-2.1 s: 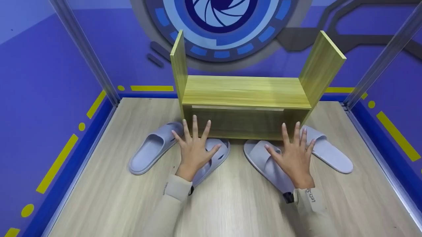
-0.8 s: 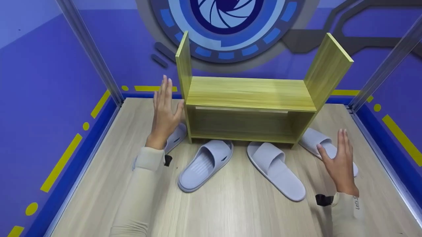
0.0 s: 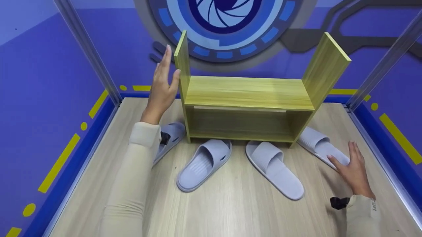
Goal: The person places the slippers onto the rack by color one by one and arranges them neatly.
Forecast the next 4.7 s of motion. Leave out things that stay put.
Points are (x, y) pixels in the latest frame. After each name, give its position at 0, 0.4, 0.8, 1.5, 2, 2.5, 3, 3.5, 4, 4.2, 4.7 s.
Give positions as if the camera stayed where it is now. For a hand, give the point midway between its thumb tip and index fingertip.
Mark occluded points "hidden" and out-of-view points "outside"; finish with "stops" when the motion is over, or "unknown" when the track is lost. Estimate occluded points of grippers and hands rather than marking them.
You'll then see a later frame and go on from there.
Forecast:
pale lavender slipper with ribbed strap: (325, 149) (325, 149) (325, 149) (325, 149) (325, 150) (325, 150) (325, 152) (326, 153) (328, 156) (328, 158) (327, 163)
right hand: (342, 151) (344, 156) (342, 160) (342, 164) (341, 166) (340, 169) (340, 169) (343, 171) (345, 174) (346, 178) (347, 185)

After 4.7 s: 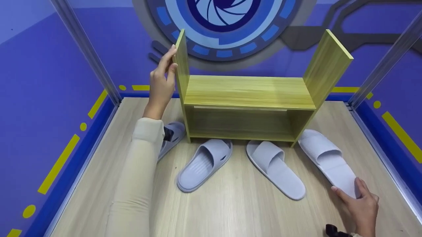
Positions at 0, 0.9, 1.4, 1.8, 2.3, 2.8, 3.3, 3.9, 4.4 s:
pale lavender slipper with ribbed strap: (329, 163) (323, 171) (320, 166) (320, 160) (318, 153) (314, 142) (308, 130) (302, 123) (297, 119)
right hand: (349, 184) (346, 196) (345, 191) (346, 186) (346, 181) (339, 172) (329, 160) (320, 150) (314, 147)

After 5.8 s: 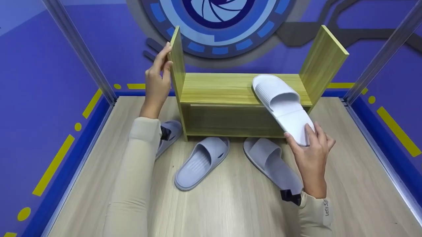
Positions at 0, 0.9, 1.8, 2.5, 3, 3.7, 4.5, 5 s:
pale lavender slipper with ribbed strap: (284, 108) (280, 105) (276, 96) (274, 93) (273, 91) (269, 88) stops
right hand: (298, 133) (293, 129) (282, 117) (281, 112) (278, 109) (272, 107) (270, 107) (283, 100)

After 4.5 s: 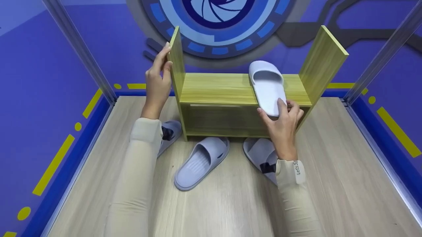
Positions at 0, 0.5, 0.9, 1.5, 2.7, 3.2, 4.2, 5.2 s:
left hand: (174, 57) (170, 62) (172, 85) (162, 123) (148, 156) (146, 159) (146, 160) (149, 154)
right hand: (270, 108) (282, 100) (299, 93) (348, 65) (342, 58) stops

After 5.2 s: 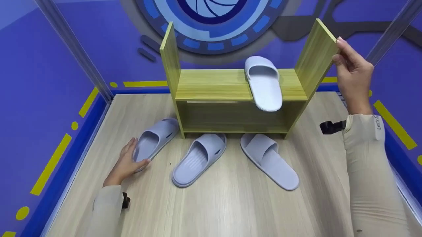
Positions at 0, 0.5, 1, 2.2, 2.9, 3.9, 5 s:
pale lavender slipper with ribbed strap: (269, 161) (269, 161) (269, 161) (269, 161) (269, 161) (263, 159) (247, 145)
left hand: (146, 152) (147, 133) (152, 97) (166, 52) stops
right hand: (336, 52) (338, 67) (307, 130) (283, 174) (284, 175) (282, 176) (266, 167)

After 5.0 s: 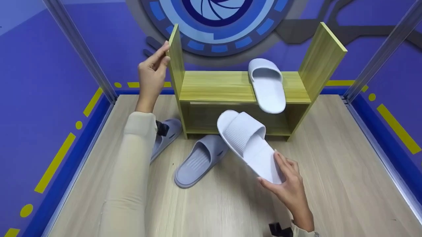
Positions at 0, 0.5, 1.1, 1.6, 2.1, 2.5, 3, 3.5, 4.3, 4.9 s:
pale lavender slipper with ribbed strap: (251, 146) (246, 132) (241, 114) (238, 108) (236, 107) (234, 104) (232, 105) (233, 103) (233, 94) (232, 88)
right hand: (269, 169) (264, 158) (256, 138) (250, 130) (247, 126) (246, 123) (244, 127) (241, 125) (236, 116) (234, 109)

